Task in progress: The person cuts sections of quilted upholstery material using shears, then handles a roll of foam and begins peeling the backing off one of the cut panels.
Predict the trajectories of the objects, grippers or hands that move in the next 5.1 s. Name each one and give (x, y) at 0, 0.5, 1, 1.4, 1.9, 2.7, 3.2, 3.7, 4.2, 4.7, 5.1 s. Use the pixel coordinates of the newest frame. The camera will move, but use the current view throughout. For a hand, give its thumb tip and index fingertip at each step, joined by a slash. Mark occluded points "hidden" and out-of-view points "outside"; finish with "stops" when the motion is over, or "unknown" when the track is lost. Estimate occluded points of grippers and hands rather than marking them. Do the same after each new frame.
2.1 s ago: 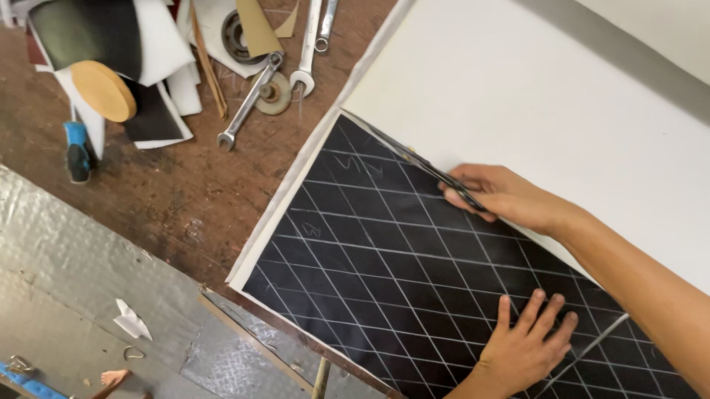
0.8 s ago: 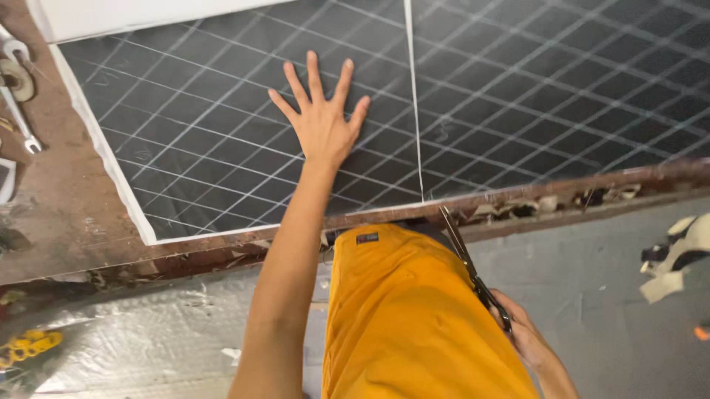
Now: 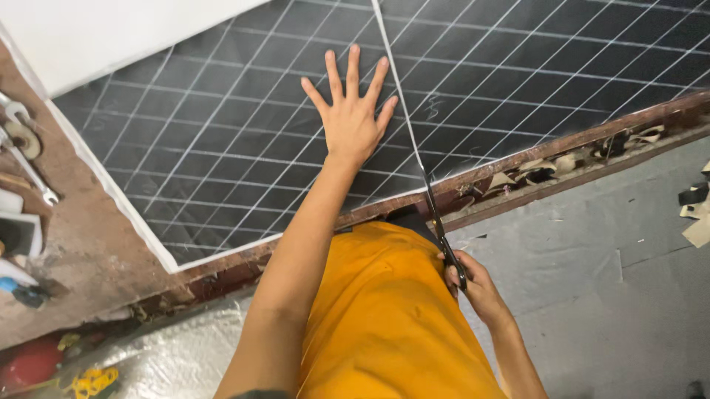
black tailor's shears: (440, 231) (428, 186) (413, 148) (409, 130) (398, 79) outside outside outside outside outside outside
black diamond-lined panel with wide foam border: (238, 133) (238, 133) (238, 133) (238, 133) (238, 133) (261, 128) (249, 146) (244, 150) (223, 162) (437, 90) (474, 70)
left hand: (395, 99)/(385, 60) (394, 98)/(386, 59) (388, 92)/(384, 56) (388, 92)/(375, 54) (391, 97)/(378, 57) (399, 90)/(387, 49) (366, 101)/(341, 72) (396, 117)/(365, 82) (345, 140)/(318, 96) (632, 71)/outside (466, 105)/(442, 68)
right hand: (449, 267)/(440, 257) (441, 230)/(431, 219) (428, 185)/(423, 185) (425, 171)/(420, 169) (418, 128)/(411, 123) (435, 71)/(426, 65) (551, 4)/(545, 0) outside outside outside (648, 30)/(667, 1)

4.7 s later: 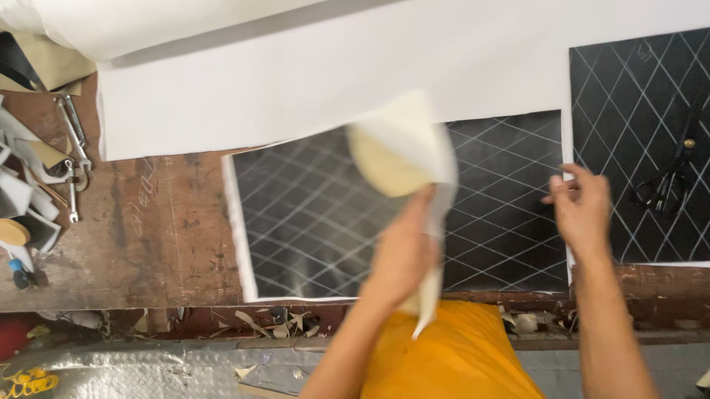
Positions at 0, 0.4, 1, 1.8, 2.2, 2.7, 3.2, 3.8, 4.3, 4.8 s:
black diamond-lined panel with wide foam border: (333, 216) (389, 208) (434, 208) (408, 198) (452, 187) (461, 196) (431, 201) (452, 192) (433, 196) (445, 195)
left hand: (428, 235)/(428, 184) (358, 230)/(344, 204) (331, 231)/(299, 219) (338, 232)/(306, 214) (343, 227)/(304, 214) (389, 250)/(396, 215) (397, 253)/(386, 224) (303, 233)/(292, 234) (375, 236)/(357, 207) (350, 221)/(304, 215)
right hand: (560, 183)/(565, 173) (503, 213)/(519, 197) (535, 206)/(567, 194) (528, 191)/(555, 181) (560, 177)/(592, 158) (565, 176)/(581, 158) (566, 173)/(576, 155) (563, 180)/(576, 164) (554, 176)/(569, 164) (529, 170)/(556, 160)

